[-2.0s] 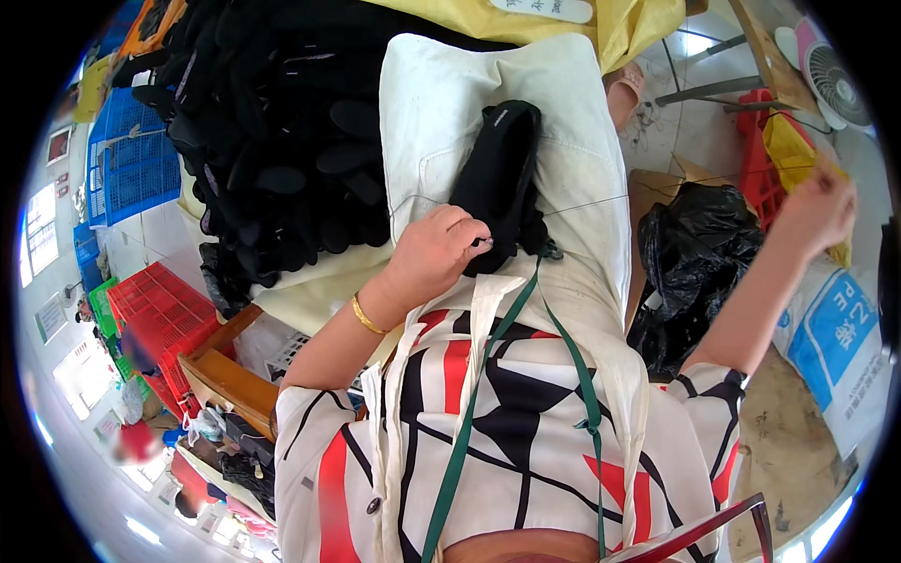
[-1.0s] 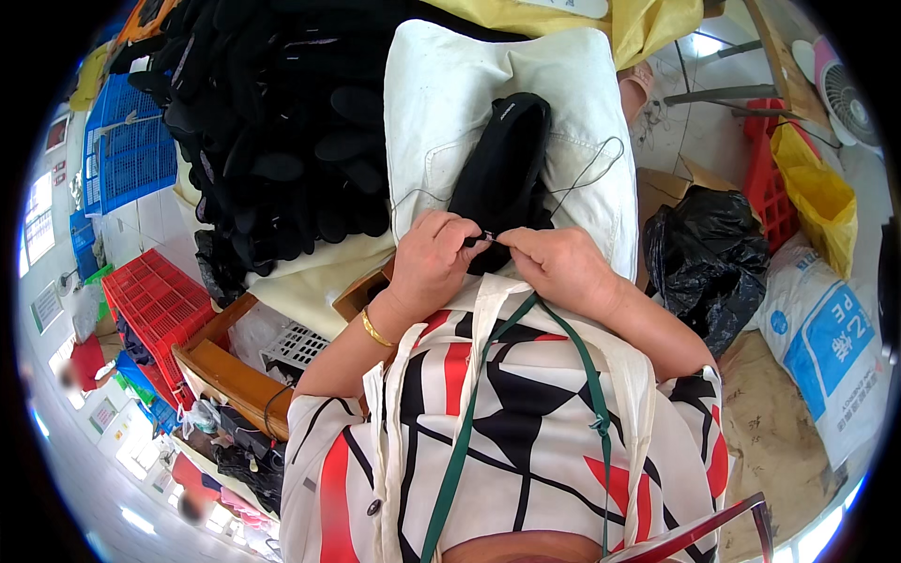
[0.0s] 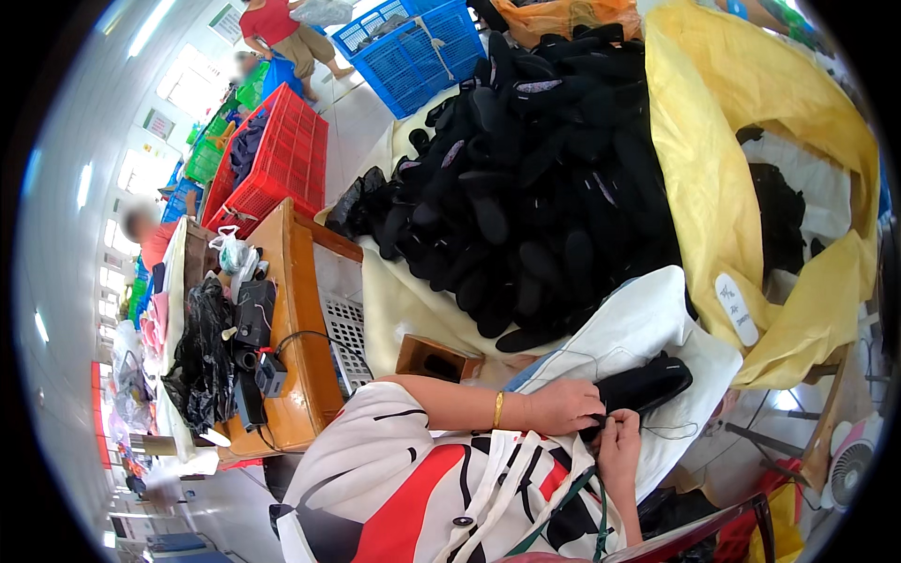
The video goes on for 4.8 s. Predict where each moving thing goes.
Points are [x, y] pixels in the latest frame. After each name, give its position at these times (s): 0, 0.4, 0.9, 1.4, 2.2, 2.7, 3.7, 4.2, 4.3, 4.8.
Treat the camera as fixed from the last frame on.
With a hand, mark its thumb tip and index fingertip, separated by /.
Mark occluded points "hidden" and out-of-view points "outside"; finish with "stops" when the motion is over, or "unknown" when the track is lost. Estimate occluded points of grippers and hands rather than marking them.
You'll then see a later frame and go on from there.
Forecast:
needle with black thread: [607, 419] [612, 411] [632, 388] [811, 520] [645, 400] [616, 414] [675, 397] [664, 388] [669, 378] [654, 367]
right hand: [609, 421]/[610, 420] [616, 414]/[619, 412] [646, 389]/[639, 397] [817, 519]/[802, 528] [625, 426]/[636, 423] [597, 437]/[608, 427] [651, 419]/[661, 422] [651, 410]/[655, 410] [653, 393]/[647, 395] [674, 362]/[667, 382]

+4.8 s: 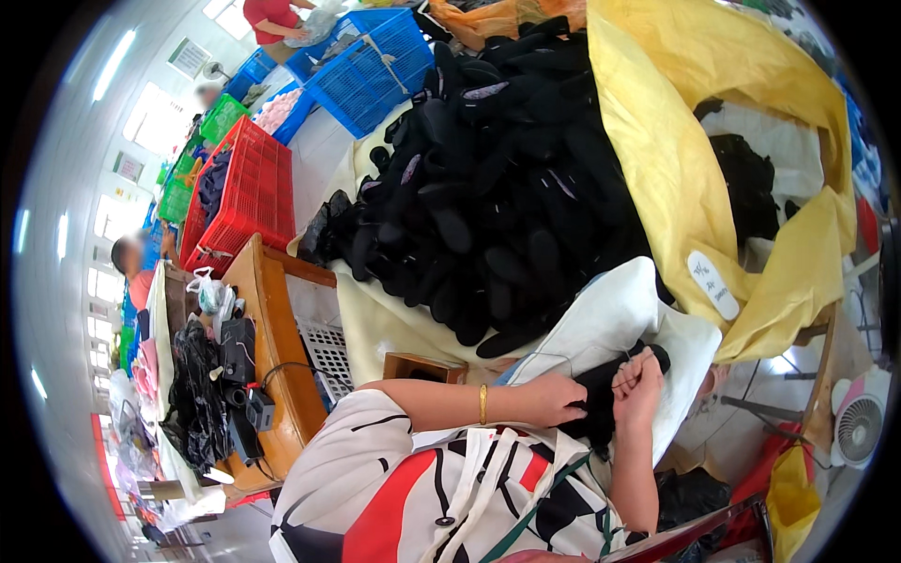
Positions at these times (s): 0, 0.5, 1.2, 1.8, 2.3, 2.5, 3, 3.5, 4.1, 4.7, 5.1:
black cloth shoe: [601, 390] [605, 382] [605, 372] [604, 367] [602, 366] [600, 368] [600, 371] [594, 372] [606, 379] [590, 372] [588, 370]
needle with black thread: [628, 358] [631, 376] [687, 418] [623, 356] [622, 362] [627, 368] [644, 335] [635, 373] [662, 435] [607, 349] [603, 344]
left hand: [581, 418]/[575, 407] [566, 405]/[559, 381] [623, 317]/[614, 300] [597, 355]/[598, 344] [602, 351]/[602, 332] [603, 346]/[595, 330] [610, 326]/[602, 333] [599, 324]/[590, 328] [619, 354]/[606, 335] [601, 330]/[583, 331] [601, 328]/[583, 331]
right hand: [648, 350]/[643, 371] [641, 389]/[627, 400] [679, 398]/[683, 395] [615, 363]/[624, 352] [606, 373]/[618, 373] [621, 377]/[633, 384] [680, 331]/[665, 337] [667, 367]/[655, 391] [677, 434]/[676, 427] [610, 363]/[609, 362] [605, 361]/[609, 356]

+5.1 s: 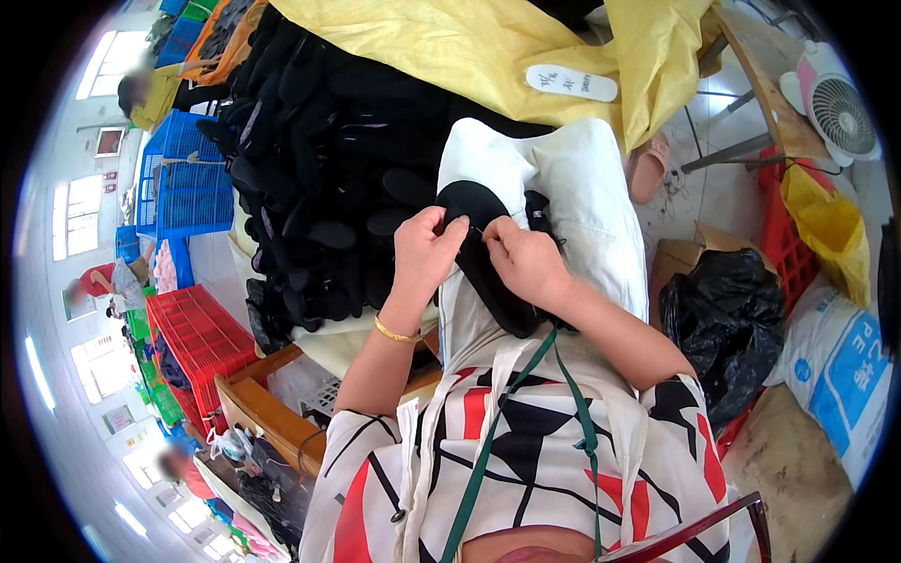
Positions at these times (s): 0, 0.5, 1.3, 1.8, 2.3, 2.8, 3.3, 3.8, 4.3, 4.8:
black cloth shoe: [484, 265] [483, 263] [478, 261] [495, 266] [496, 258] [497, 261] [501, 263] [478, 265] [527, 319] [529, 317]
needle with black thread: [479, 231] [478, 228] [481, 228] [469, 212] [641, 210] [632, 216] [495, 172] [492, 227] [633, 268] [674, 284]
black bow with rhinestone: [472, 229] [471, 228] [472, 229] [476, 227] [479, 226] hidden hidden hidden [529, 268] hidden
left hand: [462, 220]/[450, 237] [462, 219]/[449, 237] [465, 216]/[464, 226] [469, 221]/[450, 238] [471, 218]/[452, 229] [476, 216]/[461, 204] [487, 240]/[469, 209] [478, 226]/[488, 208] [539, 280]/[540, 267] [547, 294]/[534, 293]
right hand: [494, 243]/[494, 236] [492, 241]/[496, 234] [489, 234]/[492, 225] [473, 207]/[477, 205] [660, 188]/[659, 198] [648, 204]/[651, 187] [499, 166]/[498, 171] [506, 227]/[506, 255] [623, 267]/[630, 262] [677, 295]/[681, 283]

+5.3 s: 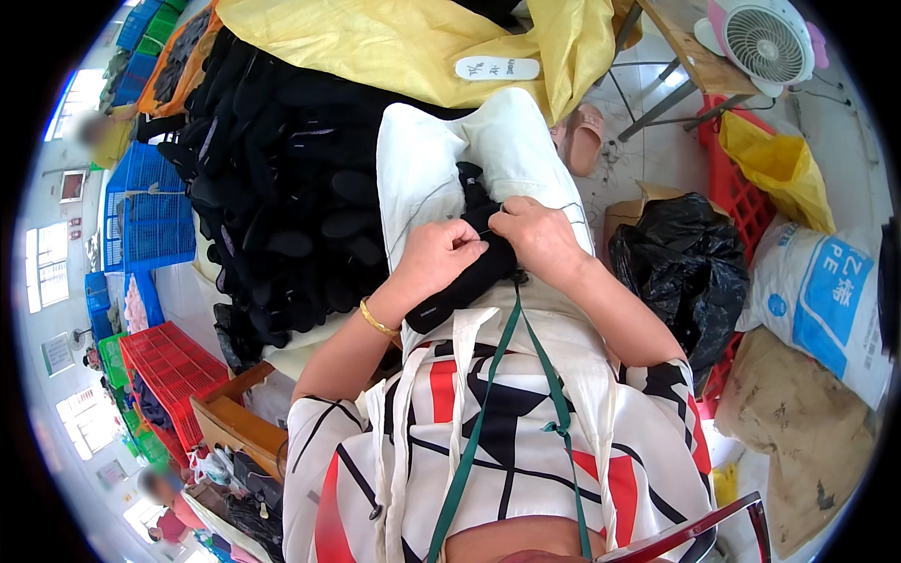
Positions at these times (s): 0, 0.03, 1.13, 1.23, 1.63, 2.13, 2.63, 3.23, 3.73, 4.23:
black cloth shoe: [467, 276] [467, 276] [474, 269] [474, 268] [479, 270] [476, 275] [480, 269] [469, 275] [478, 266] [481, 262]
needle with black thread: [496, 214] [495, 214] [696, 234] [696, 234] [758, 260] [529, 242] [505, 227] [478, 231] [751, 196] hidden
left hand: [480, 245]/[472, 246] [478, 242]/[471, 244] [485, 234]/[460, 238] [488, 233]/[461, 236] [492, 230]/[480, 205] [502, 239]/[492, 256] [485, 238]/[482, 246] [484, 236]/[487, 237] [489, 230]/[486, 233] [493, 225]/[481, 223]
right hand: [507, 232]/[501, 226] [507, 231]/[500, 226] [708, 228]/[702, 230] [707, 228]/[702, 231] [760, 246]/[755, 251] [534, 252]/[539, 243] [523, 233]/[520, 225] [494, 226]/[494, 221] [750, 197]/[745, 196] [758, 190]/[752, 196]

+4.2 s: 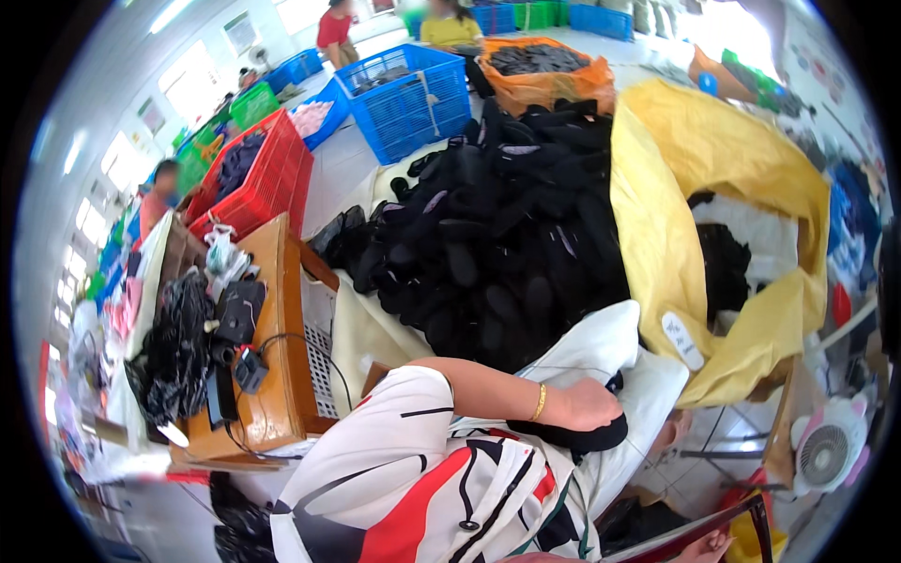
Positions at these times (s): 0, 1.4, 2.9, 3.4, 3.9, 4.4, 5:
black cloth shoe: [574, 434] [578, 430] [563, 432] [562, 431] [573, 432] [575, 432] [588, 406]
needle with black thread: hidden [624, 426] hidden hidden hidden [683, 512] [616, 419]
metal thread snips: hidden hidden [610, 433] [605, 436] [599, 468] [584, 464] [584, 464]
left hand: [605, 424]/[601, 416] [613, 417]/[608, 415] [606, 421]/[599, 421] [606, 421]/[601, 419] [583, 447]/[583, 444] [592, 449]/[589, 448] [578, 432]/[587, 430]
right hand: [735, 542]/[728, 543] [621, 431]/[627, 432] [605, 438]/[611, 448] [598, 443]/[608, 448] [612, 459]/[616, 455] [689, 506]/[695, 499] [611, 424]/[618, 424]

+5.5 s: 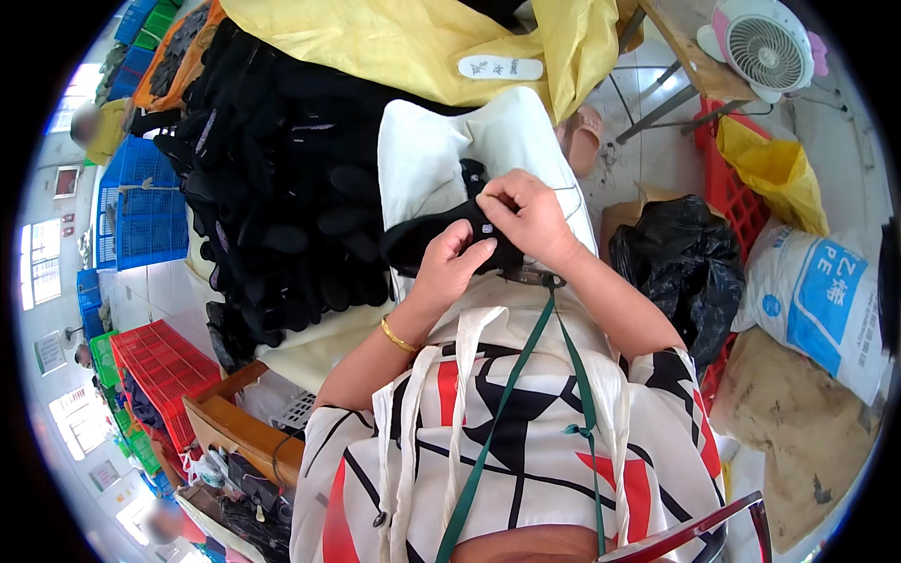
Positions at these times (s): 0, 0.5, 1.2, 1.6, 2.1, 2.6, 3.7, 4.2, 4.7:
black cloth shoe: [448, 239] [427, 206] [437, 202] hidden hidden hidden hidden hidden hidden
needle with black thread: [486, 198] hidden hidden [466, 5] [544, 190] [495, 218] [488, 259] [487, 268] [488, 284]
black bow with rhinestone: [487, 228] [421, 171] [437, 165] hidden hidden hidden hidden hidden hidden
black bow with rhinestone: hidden hidden hidden hidden hidden [459, 223] [471, 266] [473, 273] [479, 292]
left hand: [488, 242]/[471, 253] [476, 238]/[445, 201] [446, 261]/[443, 249] [447, 253]/[448, 246] [481, 224]/[467, 216] [449, 213]/[438, 223] [448, 266]/[463, 254] [450, 272]/[467, 261] [472, 290]/[476, 281]
right hand: [491, 198]/[496, 190] [469, 218]/[468, 205] [465, 211]/[481, 217] outside/[474, 24] [552, 185]/[543, 197] [503, 225]/[502, 221] [508, 262]/[500, 257] [507, 271]/[494, 265] [500, 284]/[491, 287]

